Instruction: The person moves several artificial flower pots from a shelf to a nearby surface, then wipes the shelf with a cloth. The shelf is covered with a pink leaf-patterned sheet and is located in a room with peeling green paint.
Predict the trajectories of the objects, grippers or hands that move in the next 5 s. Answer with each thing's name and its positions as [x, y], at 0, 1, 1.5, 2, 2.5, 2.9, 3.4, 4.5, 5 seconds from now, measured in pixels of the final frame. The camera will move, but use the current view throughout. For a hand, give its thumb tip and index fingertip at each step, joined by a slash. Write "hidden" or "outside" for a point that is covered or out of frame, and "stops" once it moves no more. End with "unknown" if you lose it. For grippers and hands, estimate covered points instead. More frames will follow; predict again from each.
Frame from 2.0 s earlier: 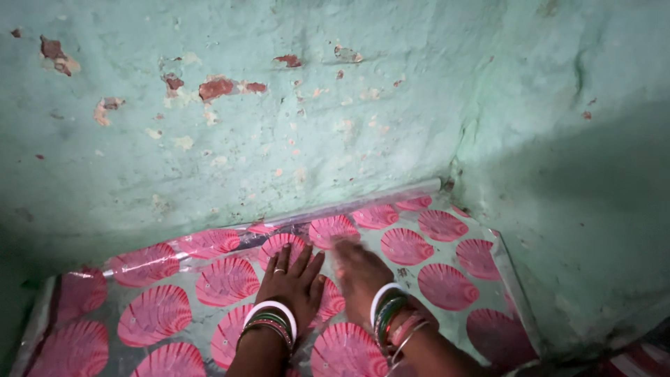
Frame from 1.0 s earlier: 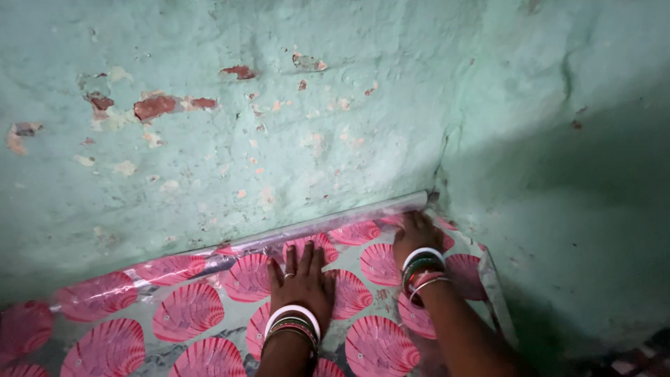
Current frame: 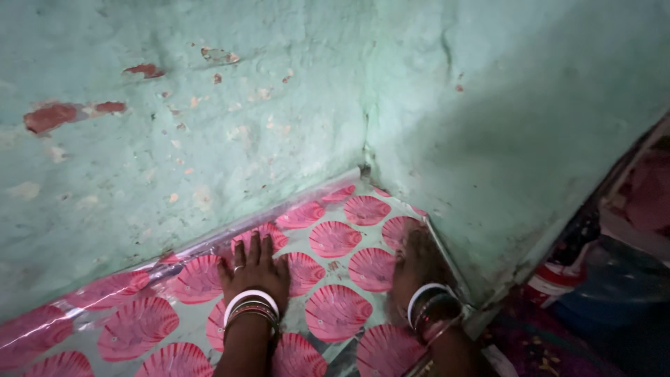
brownish-grey wiping cloth: hidden hidden hidden hidden hidden [305, 317] hidden [238, 271] [242, 279]
left hand: [281, 260]/[264, 234] [279, 257]/[266, 234] [314, 258]/[288, 233] [315, 260]/[292, 234] [262, 287]/[238, 261] [223, 294]/[213, 265] [225, 303]/[212, 271] [229, 316]/[210, 282] [231, 333]/[215, 280]
right hand: [400, 259]/[416, 230] [436, 286]/[441, 250] [387, 299]/[387, 256] [358, 286]/[357, 253] [298, 313]/[283, 273] [310, 273]/[299, 255] [266, 316]/[240, 290] [231, 221]/[224, 228] [245, 223]/[237, 224]

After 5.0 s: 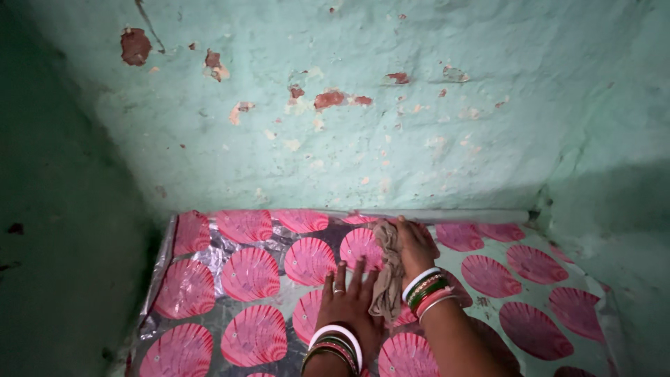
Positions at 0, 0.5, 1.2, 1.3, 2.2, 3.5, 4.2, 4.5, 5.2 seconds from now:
brownish-grey wiping cloth: [387, 272] [384, 283] [382, 280] [380, 277] [384, 245] [392, 288] outside outside outside
left hand: [379, 321]/[370, 268] [326, 268]/[298, 237] [258, 254]/[207, 240] [256, 253]/[197, 243] [284, 268]/[242, 249] [360, 289]/[327, 254] outside/[582, 348] outside outside
right hand: [401, 221]/[391, 219] [389, 235]/[388, 233] [392, 231]/[397, 227] [395, 230]/[411, 217] [364, 274]/[375, 239] [400, 302]/[394, 267] outside outside outside

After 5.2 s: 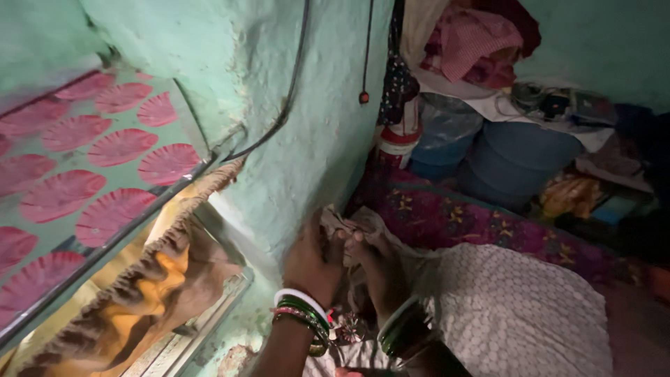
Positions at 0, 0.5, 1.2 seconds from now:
brownish-grey wiping cloth: [343, 246] [365, 259] [370, 297]
left hand: [341, 237]/[320, 209] [360, 247]/[348, 222] [367, 297]/[353, 278]
right hand: [359, 241]/[348, 231] [377, 255]/[371, 268] [376, 287]/[366, 284]

